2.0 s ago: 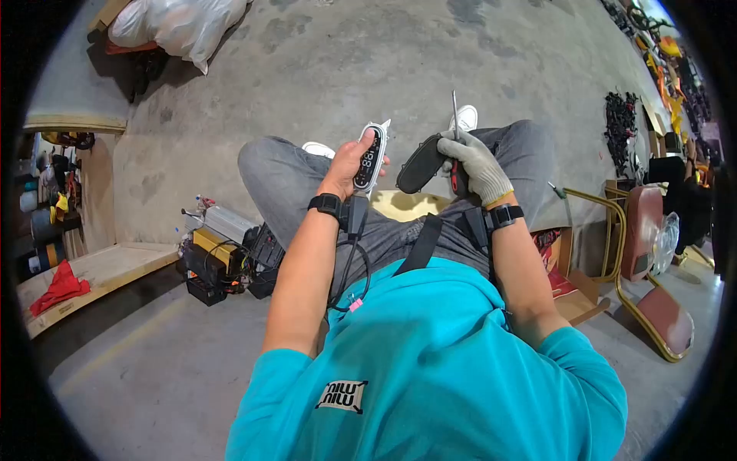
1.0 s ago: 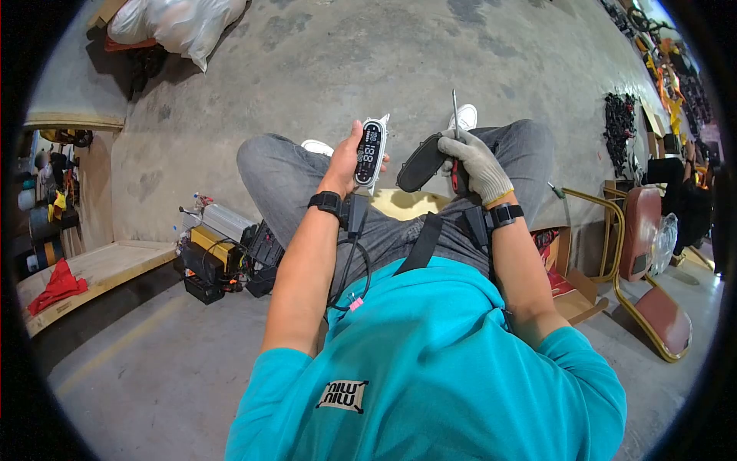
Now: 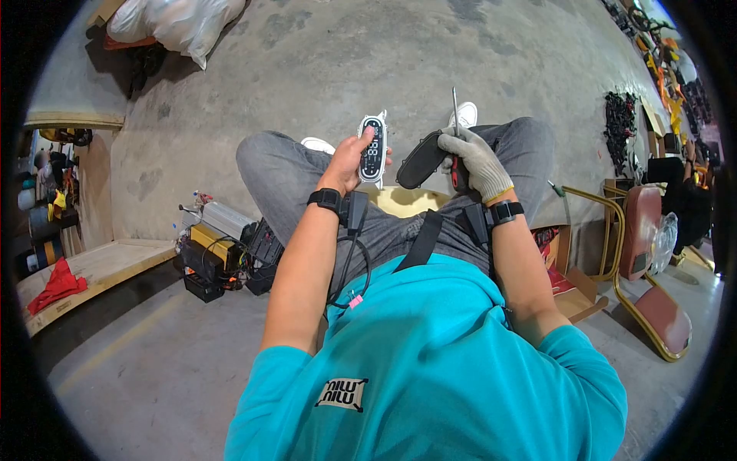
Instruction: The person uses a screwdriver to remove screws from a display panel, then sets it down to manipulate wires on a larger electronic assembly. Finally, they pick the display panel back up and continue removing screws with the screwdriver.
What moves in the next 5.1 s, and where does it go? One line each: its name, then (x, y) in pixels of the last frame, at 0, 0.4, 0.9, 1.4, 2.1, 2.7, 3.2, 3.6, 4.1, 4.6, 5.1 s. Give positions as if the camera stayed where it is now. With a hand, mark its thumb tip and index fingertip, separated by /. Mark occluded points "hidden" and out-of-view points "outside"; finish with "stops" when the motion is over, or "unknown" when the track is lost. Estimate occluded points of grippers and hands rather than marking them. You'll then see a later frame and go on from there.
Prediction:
white-framed digital display panel: (372, 150) (373, 152) (370, 152) (369, 152) (384, 154) (388, 156) (385, 157) (388, 155) (388, 156) (389, 156) (391, 162)
black oval display cover: (421, 159) (422, 159) (422, 160) (421, 159) (417, 164) (403, 165) (395, 166) stops
red and black screwdriver: (457, 144) (457, 144) (457, 144) (457, 144) (454, 142) (439, 139) (431, 140) (432, 139) (431, 139) (438, 144) (430, 147)
left hand: (369, 125)/(383, 139) (371, 129)/(383, 141) (363, 119)/(379, 142) (376, 124)/(377, 143) (374, 138)/(393, 145) (383, 130)/(404, 147) (381, 127)/(404, 146) (391, 136)/(407, 154) (405, 167)/(405, 163) (404, 167)/(404, 164) (405, 171)/(410, 168)
right hand: (443, 137)/(439, 138) (442, 137)/(438, 137) (442, 137)/(440, 139) (443, 137)/(440, 138) (441, 141)/(435, 138) (423, 143)/(419, 138) (414, 142)/(411, 140) (415, 143)/(414, 141) (416, 142)/(415, 140) (422, 137)/(417, 140) (412, 143)/(408, 144)

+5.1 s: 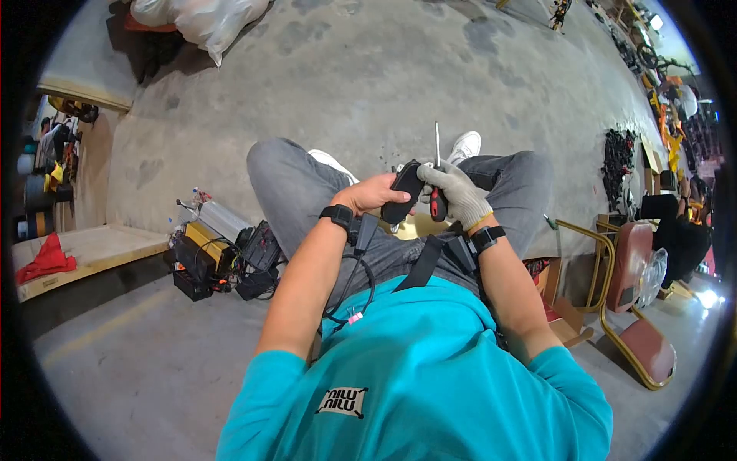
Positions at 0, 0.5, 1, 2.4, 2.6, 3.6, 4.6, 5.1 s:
white-framed digital display panel: (398, 184) (397, 182) (397, 177) (410, 168) (408, 169) (405, 171) (380, 161) (364, 160)
black oval display cover: (402, 192) (401, 187) (400, 181) (412, 169) (410, 170) (408, 173) (377, 161) (363, 159)
red and black screwdriver: (438, 174) (439, 172) (439, 173) (438, 174) (436, 175) (429, 175) (404, 171) (425, 170)
left hand: (411, 195)/(416, 192) (410, 179)/(411, 182) (405, 174)/(406, 176) (405, 175)/(404, 165) (407, 177)/(408, 166) (405, 172)/(404, 172) (387, 161)/(389, 157) (364, 150)/(370, 150)
right hand: (421, 169)/(417, 169) (423, 167)/(420, 166) (422, 168)/(418, 169) (422, 169)/(418, 168) (419, 171)/(417, 171) (412, 173)/(412, 171) (392, 170)/(387, 171) (420, 164)/(418, 165)

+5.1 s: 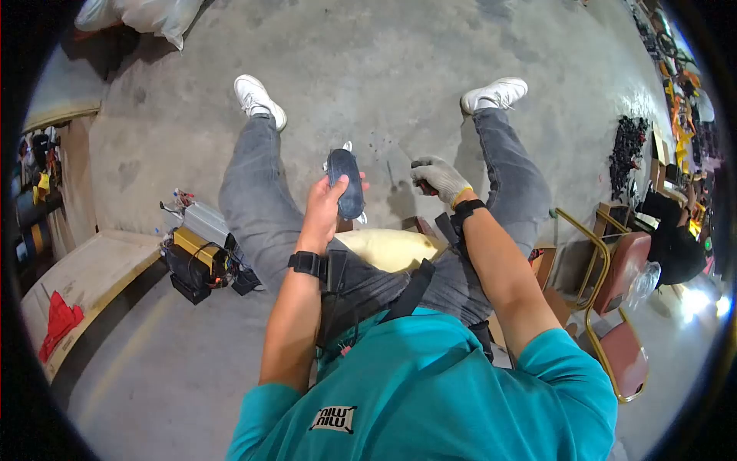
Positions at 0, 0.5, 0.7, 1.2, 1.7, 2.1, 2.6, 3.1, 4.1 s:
red and black screwdriver: (419, 179) (408, 152) (408, 150) (409, 148) (416, 182) (415, 217) (417, 229) (416, 230) (414, 235)
left hand: (346, 175)/(354, 169) (343, 173)/(333, 157) (350, 181)/(356, 170) (356, 179)/(364, 178) (354, 175)/(364, 169) (357, 183)/(365, 175) (359, 189)/(363, 180) stops
right hand: (414, 173)/(411, 171) (406, 158)/(407, 158) (406, 154)/(405, 154) (408, 153)/(410, 151) (429, 203)/(425, 178) (432, 241)/(423, 210) (434, 255)/(423, 225) (433, 255)/(423, 226) (432, 257)/(421, 232)

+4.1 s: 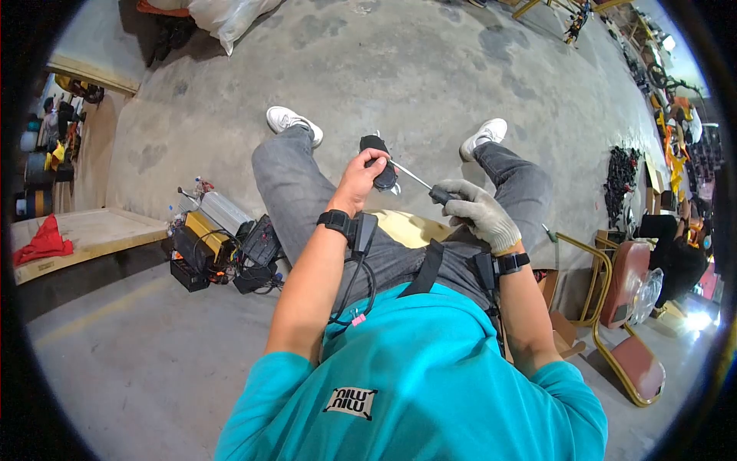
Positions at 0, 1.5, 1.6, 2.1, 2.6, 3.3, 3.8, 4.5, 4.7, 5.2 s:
red and black screwdriver: (434, 191) (454, 151) (454, 149) (453, 148) (451, 146) (447, 146) (443, 150) (438, 153) stops
left hand: (386, 158)/(389, 157) (378, 154)/(379, 142) (376, 153)/(380, 145) (376, 151)/(379, 138) (382, 148)/(390, 150) (390, 157)/(385, 136) (389, 156)/(383, 136) (385, 158)/(379, 138) stops
right hand: (450, 208)/(439, 192) (483, 163)/(483, 149) (483, 161)/(484, 147) (485, 157)/(483, 145) (485, 159)/(482, 147) (479, 158)/(477, 147) (476, 161)/(475, 151) (468, 163)/(468, 157) stops

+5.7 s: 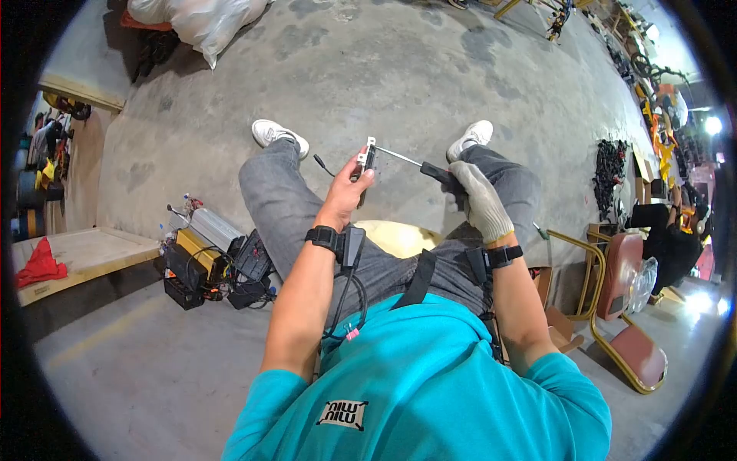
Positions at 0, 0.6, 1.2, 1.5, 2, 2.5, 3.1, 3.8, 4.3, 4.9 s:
white-framed digital display panel: (364, 167) (364, 167) (366, 167) (367, 167) (367, 168) (367, 168) (357, 181) (362, 186) (364, 181) (364, 180)
black oval display cover: (368, 168) (368, 168) (371, 168) (371, 168) (371, 169) (371, 169) (357, 180) (363, 185) (365, 180) (364, 179)
red and black screwdriver: (425, 168) (423, 168) (425, 168) (426, 169) (424, 168) (425, 170) (424, 155) (408, 160) (415, 147) (423, 179)
left hand: (373, 171)/(367, 149) (374, 172)/(369, 150) (375, 173)/(371, 151) (375, 174)/(371, 151) (376, 173)/(372, 152) (375, 172)/(372, 152) (364, 181)/(364, 171) (368, 185)/(361, 178) (371, 182)/(378, 175) (368, 173)/(372, 170)
right hand: (456, 172)/(449, 172) (457, 172)/(450, 170) (456, 169)/(451, 173) (455, 180)/(449, 175) (455, 175)/(448, 173) (453, 179)/(446, 173) (433, 155)/(433, 158) (413, 160)/(418, 163) (428, 149)/(429, 151) (452, 189)/(445, 177)

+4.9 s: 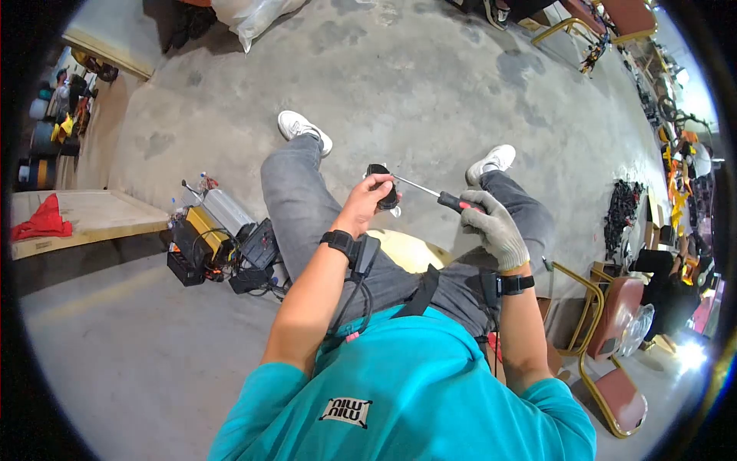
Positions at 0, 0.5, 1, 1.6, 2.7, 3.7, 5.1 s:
black oval display cover: (383, 188) (386, 186) (386, 185) (385, 185) (389, 189) (390, 182) (404, 185)
red and black screwdriver: (442, 198) (444, 209) (446, 211) (447, 211) (450, 204) (462, 195) (460, 193)
right hand: (468, 213)/(463, 200) (470, 226)/(464, 211) (471, 226)/(467, 212) (475, 225)/(469, 212) (477, 215)/(482, 199) (493, 206)/(491, 194) (489, 205)/(490, 191)

